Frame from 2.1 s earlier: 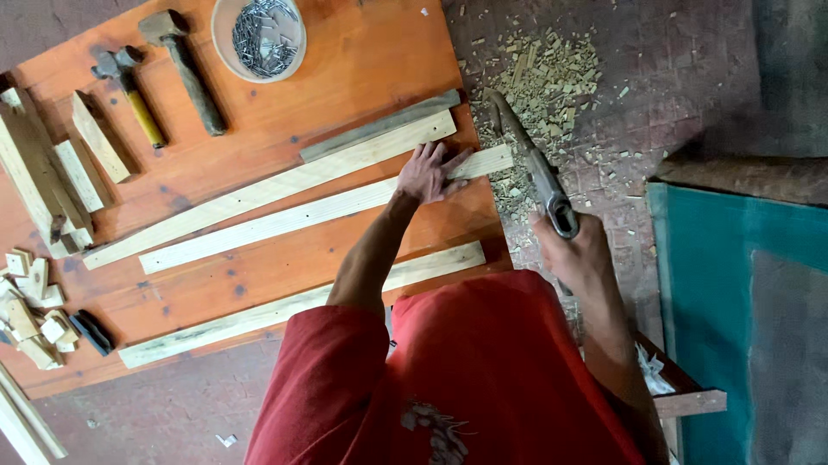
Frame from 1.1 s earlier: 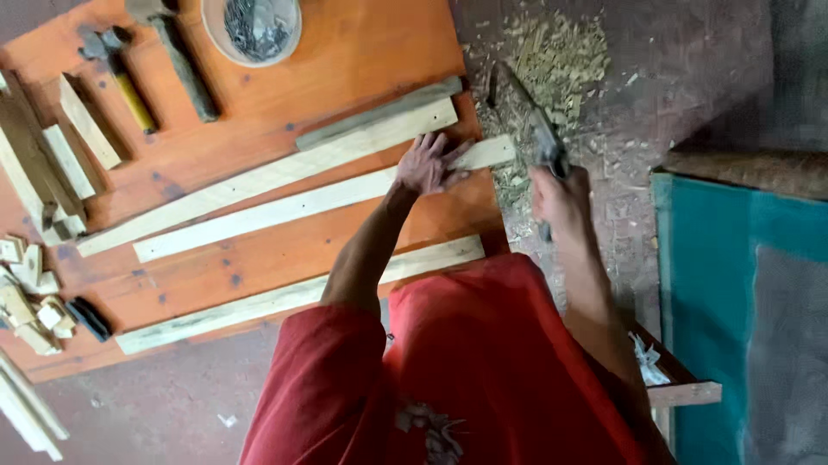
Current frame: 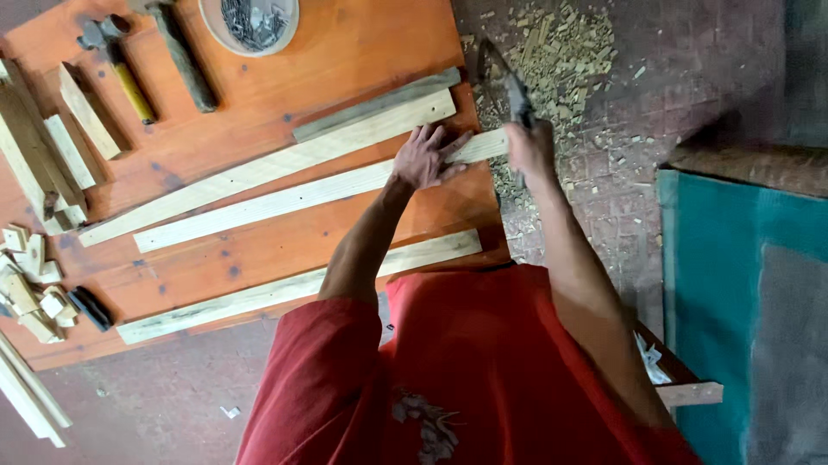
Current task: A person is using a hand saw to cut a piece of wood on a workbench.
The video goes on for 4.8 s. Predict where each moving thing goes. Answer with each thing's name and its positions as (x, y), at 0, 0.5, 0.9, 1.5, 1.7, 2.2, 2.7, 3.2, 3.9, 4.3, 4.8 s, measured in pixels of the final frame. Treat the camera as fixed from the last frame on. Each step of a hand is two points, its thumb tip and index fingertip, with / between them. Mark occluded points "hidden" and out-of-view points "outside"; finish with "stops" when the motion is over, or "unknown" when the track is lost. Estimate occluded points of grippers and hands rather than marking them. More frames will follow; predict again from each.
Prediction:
metal hacksaw: (514, 93) (536, 102) (527, 98) (520, 90) (548, 114) (530, 95) (517, 94) (530, 94) (547, 106) (547, 141) (521, 153)
left hand: (464, 169)/(471, 136) (461, 173)/(464, 134) (467, 167)/(473, 131) (469, 167)/(475, 133) (463, 169)/(463, 142) (457, 163)/(448, 147) (475, 167)/(473, 140) (468, 166)/(476, 132) (465, 168)/(466, 139) (467, 165)/(471, 131) (466, 166)/(469, 131)
right hand: (507, 129)/(511, 151) (531, 136)/(537, 168) (520, 122)/(523, 151) (514, 116)/(519, 139) (535, 150)/(553, 190) (522, 122)/(522, 153) (506, 123)/(508, 154) (519, 118)/(523, 143) (535, 131)/(546, 163) (534, 182)/(545, 217) (517, 204)/(535, 220)

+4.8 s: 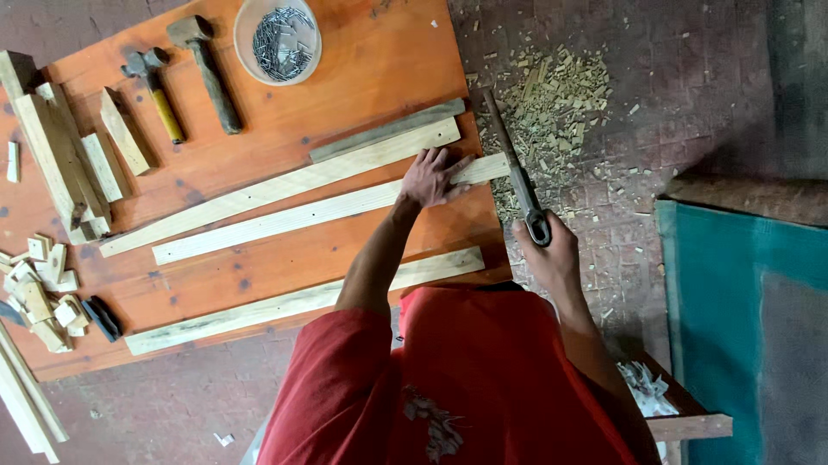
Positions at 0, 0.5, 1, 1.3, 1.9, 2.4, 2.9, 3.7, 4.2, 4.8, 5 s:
metal hacksaw: (517, 176) (538, 184) (548, 192) (550, 194) (554, 200) (538, 175) (526, 184) (545, 186) (551, 201) (548, 204) (545, 205)
right hand: (514, 223)/(531, 238) (531, 228)/(545, 248) (543, 233)/(550, 256) (544, 232)/(552, 260) (546, 237)/(556, 285) (530, 215)/(528, 233) (518, 229)/(520, 256) (537, 230)/(536, 239) (547, 245)/(545, 253) (544, 254)/(549, 253) (541, 251)/(545, 251)

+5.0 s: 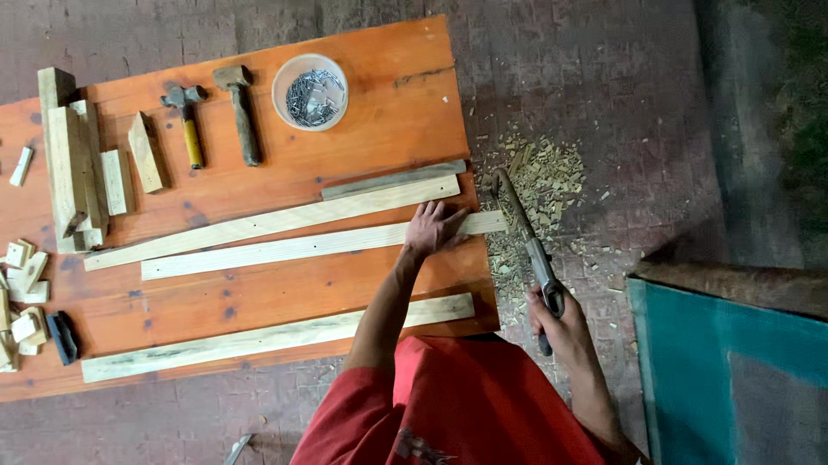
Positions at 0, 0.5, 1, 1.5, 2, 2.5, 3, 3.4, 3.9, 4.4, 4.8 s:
metal hacksaw: (534, 251) (538, 251) (543, 251) (543, 249) (542, 251) (541, 246) (539, 249) (549, 221) (545, 229) (535, 227) (539, 225)
right hand: (530, 292)/(534, 293) (535, 296)/(538, 296) (539, 295)/(541, 296) (536, 295)/(540, 297) (543, 298)/(541, 300) (539, 294)/(540, 299) (542, 291)/(543, 310) (545, 251)/(549, 274) (543, 263)/(544, 279) (528, 260)/(532, 274) (533, 259)/(533, 269)

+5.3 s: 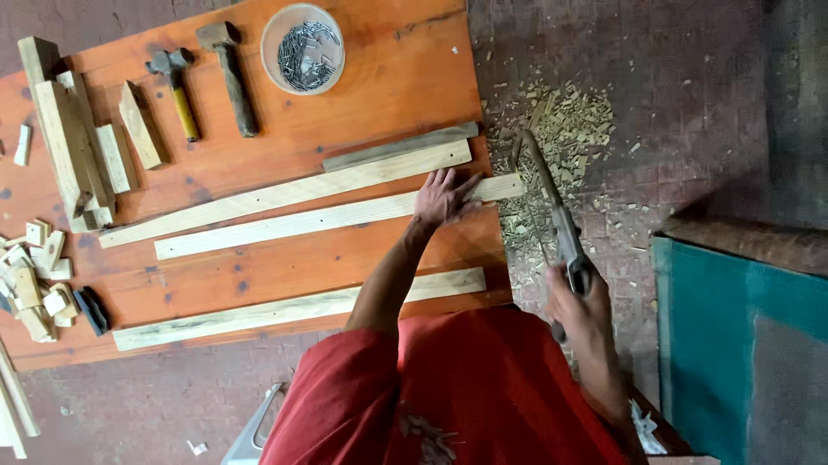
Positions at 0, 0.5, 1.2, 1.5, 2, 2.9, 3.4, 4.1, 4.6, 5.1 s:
metal hacksaw: (560, 217) (550, 218) (543, 191) (575, 158) (539, 173) (530, 143) (536, 139) (536, 137) (527, 147) (528, 157)
right hand: (550, 268)/(555, 277) (542, 271)/(549, 280) (535, 225)/(541, 266) (576, 162)/(579, 194) (528, 199)/(534, 221) (517, 146)/(524, 175) (523, 134)/(528, 157) (522, 140)/(530, 159) (520, 161)/(530, 172) (516, 189)/(526, 200)

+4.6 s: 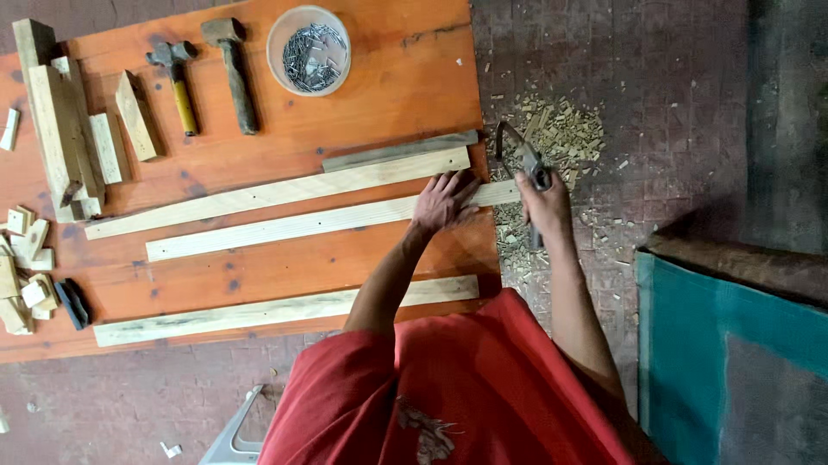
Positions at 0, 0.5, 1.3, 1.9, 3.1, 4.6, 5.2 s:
right hand: (520, 174)/(530, 185) (515, 200)/(524, 212) (517, 205)/(522, 217) (524, 205)/(524, 230) (528, 176)/(533, 209) (519, 166)/(520, 207) (524, 176)/(522, 204)

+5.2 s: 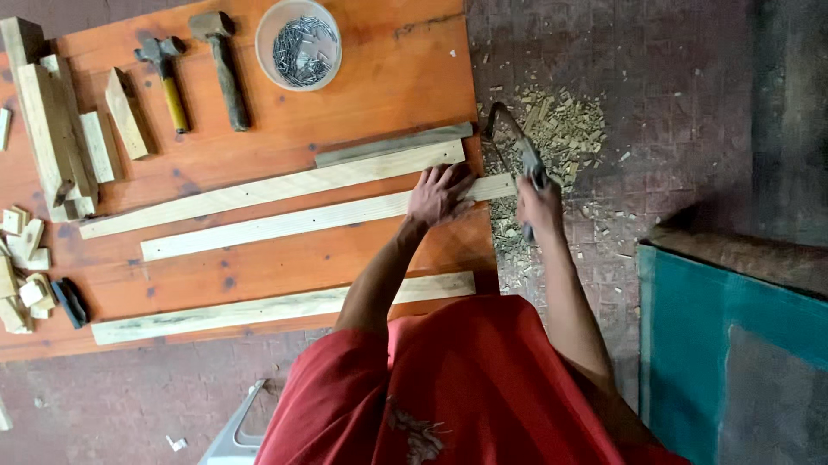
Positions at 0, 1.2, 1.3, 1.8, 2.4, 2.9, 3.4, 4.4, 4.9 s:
metal hacksaw: (528, 155) (536, 192) (536, 190) (548, 200) (547, 149) (556, 117) (535, 144) (530, 147) (539, 153)
right hand: (521, 172)/(519, 200) (528, 214)/(535, 236) (523, 220)/(529, 243) (539, 240)/(544, 270) (534, 159)/(538, 185) (544, 119)/(551, 137) (525, 152)/(534, 177) (521, 155)/(522, 179) (530, 164)/(536, 189)

